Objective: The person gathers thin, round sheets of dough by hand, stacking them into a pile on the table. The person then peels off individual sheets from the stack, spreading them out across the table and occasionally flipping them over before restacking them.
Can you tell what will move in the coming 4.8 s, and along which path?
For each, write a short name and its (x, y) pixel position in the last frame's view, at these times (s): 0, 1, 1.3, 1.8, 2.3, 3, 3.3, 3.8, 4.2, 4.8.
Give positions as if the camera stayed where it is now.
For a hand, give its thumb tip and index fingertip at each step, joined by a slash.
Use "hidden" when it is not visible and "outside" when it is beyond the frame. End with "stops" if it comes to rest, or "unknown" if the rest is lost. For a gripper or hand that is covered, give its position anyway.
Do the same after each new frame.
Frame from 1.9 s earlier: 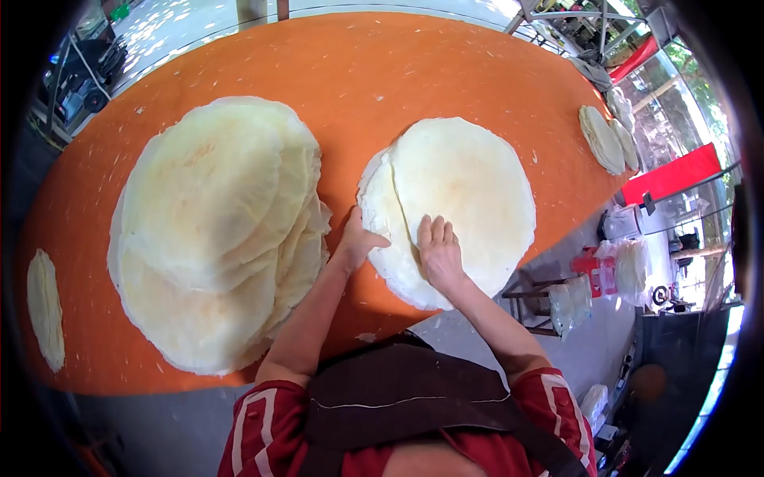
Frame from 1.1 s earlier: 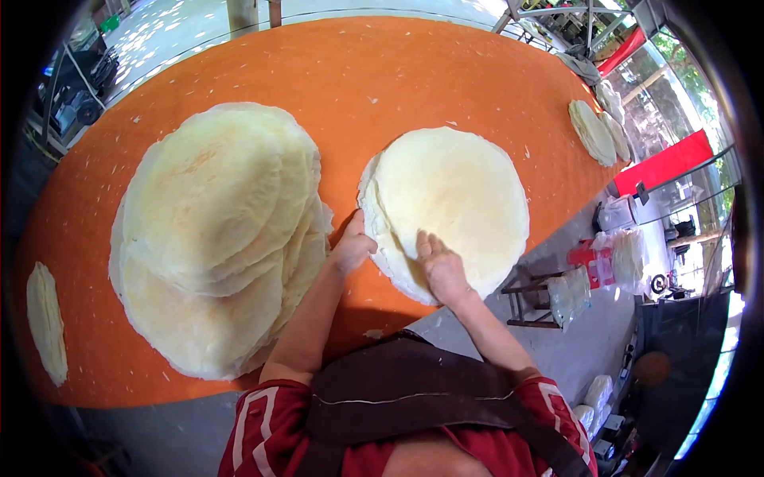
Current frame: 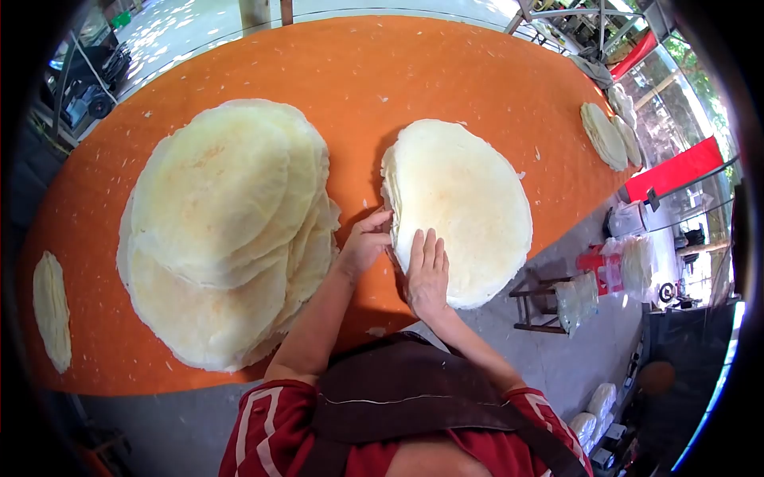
stack of round dough sheets: (458, 211) (475, 211) (479, 211) (479, 202) (477, 202) (465, 206) (472, 205) (466, 208) (456, 200) (452, 200)
left hand: (390, 236)/(398, 210) (407, 203)/(393, 186) (405, 226)/(394, 214) (392, 204)/(384, 200) (399, 218)/(381, 215) (395, 207)/(379, 203) (415, 207)/(386, 192) (413, 241)/(399, 221) (402, 227)/(386, 208) (401, 198)/(375, 192)
right hand: (408, 268)/(423, 234) (532, 210)/(534, 204) (525, 201)/(523, 201) (531, 197)/(531, 192) (523, 194)/(525, 184) (510, 170)/(507, 169) (506, 171)/(502, 163) (511, 175)/(500, 169) (513, 183)/(507, 173) (530, 188)/(519, 186)

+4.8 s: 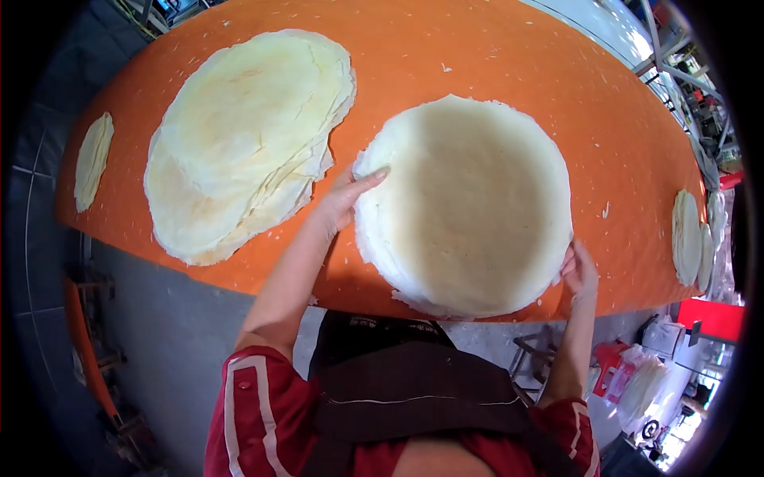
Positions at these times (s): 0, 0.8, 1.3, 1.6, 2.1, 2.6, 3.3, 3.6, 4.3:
stack of round dough sheets: (463, 206) (487, 219) (485, 221) (483, 214) (474, 206) (452, 205) (442, 200) (438, 200) (469, 199)
left hand: (385, 175)/(375, 160) (410, 188)/(385, 143) (383, 210)/(383, 190) (395, 203)/(388, 183) (397, 166)/(373, 131) (348, 177)/(362, 163) (346, 204)/(336, 185) (360, 202)/(336, 172) (396, 172)/(377, 155)
right hand: (572, 244)/(562, 234) (567, 207)/(554, 210) (558, 222)/(556, 215) (569, 234)/(556, 225) (555, 205)/(546, 206) (538, 210)/(546, 209) (538, 193)/(530, 192) (528, 207)/(532, 192) (544, 203)/(556, 202)

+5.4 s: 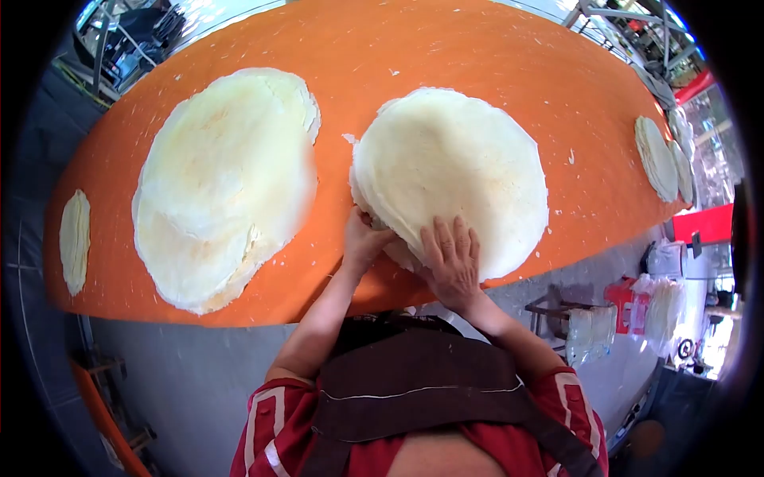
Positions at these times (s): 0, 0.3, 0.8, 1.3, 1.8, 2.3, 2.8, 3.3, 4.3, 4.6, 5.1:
stack of round dough sheets: (450, 184) (448, 181) (448, 179) (450, 174) (442, 184) (444, 181) (465, 184) (473, 180) (380, 178) stops
left hand: (397, 230)/(377, 206) (392, 235)/(380, 207) (394, 231)/(379, 206) (393, 227)/(382, 202) (363, 230)/(374, 205) (374, 198)/(358, 182) (364, 175)/(360, 170) (426, 199)/(412, 160) (182, 243)/(178, 235) (183, 226)/(175, 218) (168, 215)/(170, 206)
right hand: (425, 261)/(437, 223) (449, 237)/(446, 211) (449, 230)/(445, 203) (458, 227)/(457, 210) (431, 257)/(432, 229) (518, 196)/(538, 187) (544, 195)/(544, 191) (507, 175)/(520, 141) (211, 172)/(197, 161) (197, 162)/(182, 149) (223, 217)/(211, 189)

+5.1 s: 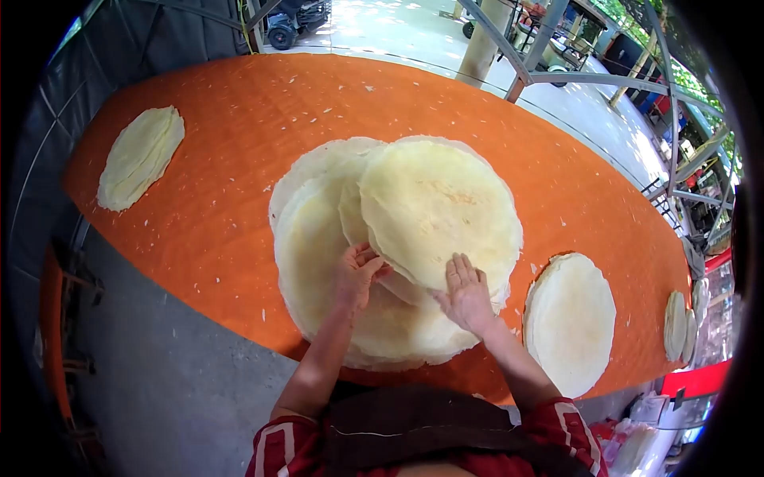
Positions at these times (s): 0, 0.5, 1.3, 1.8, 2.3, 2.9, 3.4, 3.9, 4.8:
bunch of thin dough sheets: (438, 215) (443, 192) (446, 202) (422, 211) (438, 200) (450, 193) (427, 168) (385, 220) (429, 146)
left hand: (381, 255)/(374, 241) (381, 252)/(377, 250) (387, 243)/(375, 247) (376, 239)/(378, 230) (396, 261)/(402, 241) (396, 235)/(403, 231) (313, 294)/(290, 275) (298, 306)/(286, 286) (336, 305)/(329, 294)
right hand: (443, 291)/(447, 261) (460, 230)/(444, 202) (456, 243)/(449, 220) (418, 272)/(416, 243) (451, 260)/(444, 234) (451, 257)/(446, 227) (467, 223)/(463, 199) (434, 270)/(403, 252) (506, 157)/(490, 136)

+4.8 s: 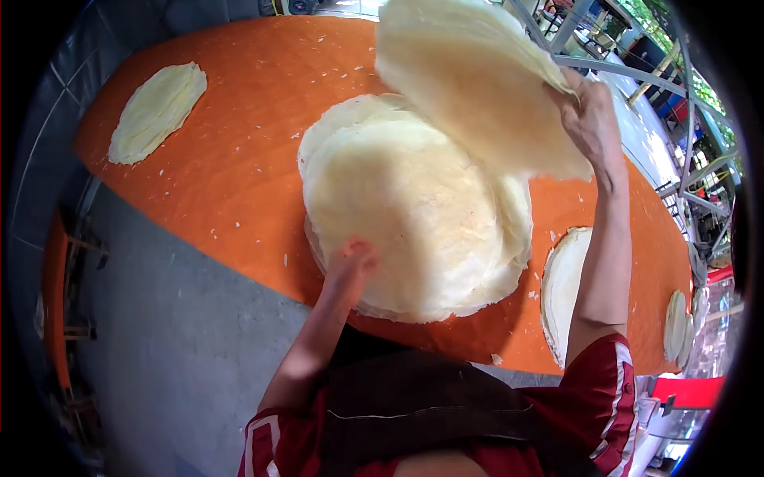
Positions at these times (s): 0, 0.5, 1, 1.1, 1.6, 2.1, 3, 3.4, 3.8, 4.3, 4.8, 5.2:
bunch of thin dough sheets: (480, 89) (416, 176) (433, 186) (423, 201) (460, 153) (420, 215) (424, 199) (420, 199) (420, 201) (420, 204) (438, 204) (606, 246)
left hand: (368, 247)/(359, 237) (330, 242)/(339, 249) (320, 220)/(354, 202) (334, 224)/(364, 201) (325, 206)/(327, 186) (312, 228)/(311, 216) (335, 201)/(314, 196) (335, 209)/(321, 191) (334, 200)/(333, 199) (338, 198)/(321, 183) (341, 198)/(323, 172) (544, 210)/(541, 170)
right hand: (549, 107)/(535, 88) (445, 241)/(426, 223) (416, 272)/(413, 249) (419, 290)/(413, 270) (590, 220)/(571, 185) (499, 220)/(495, 214) (507, 198)/(504, 192) (508, 201)/(504, 198) (499, 207)/(500, 200) (498, 200)/(505, 197) (497, 204)/(514, 190) (641, 273)/(645, 258)

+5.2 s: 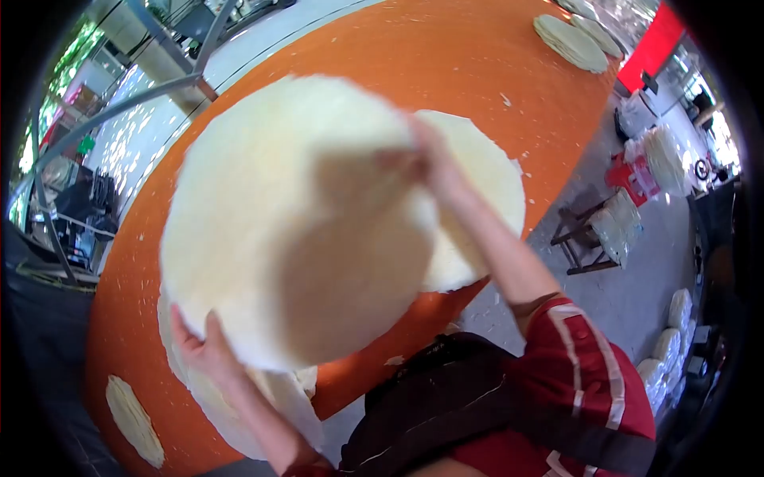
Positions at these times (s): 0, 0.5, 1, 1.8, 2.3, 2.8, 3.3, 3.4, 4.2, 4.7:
bunch of thin dough sheets: (298, 221) (444, 195) (422, 199) hidden hidden hidden hidden hidden hidden hidden
bunch of thin dough sheets: hidden (252, 397) (252, 397) (132, 379) (222, 339) (174, 342) (144, 289) (136, 301) (135, 303) (213, 295)
left hand: (214, 315)/(180, 302) (388, 249)/(355, 234) (295, 408)/(272, 425) (240, 427)/(237, 423) (228, 418)/(229, 418) (238, 408)/(239, 400) (209, 393)/(212, 392) (205, 393)/(208, 392) (223, 370)/(223, 365) (220, 381)/(216, 377)
right hand: (381, 155)/(375, 123) (501, 144)/(503, 128) (471, 108)/(462, 92) (109, 378)/(102, 381) (253, 383)/(236, 378) (170, 344)/(160, 348) (137, 308)/(134, 307) (140, 333)/(132, 331) (143, 313)/(130, 315) (223, 347)/(213, 345)

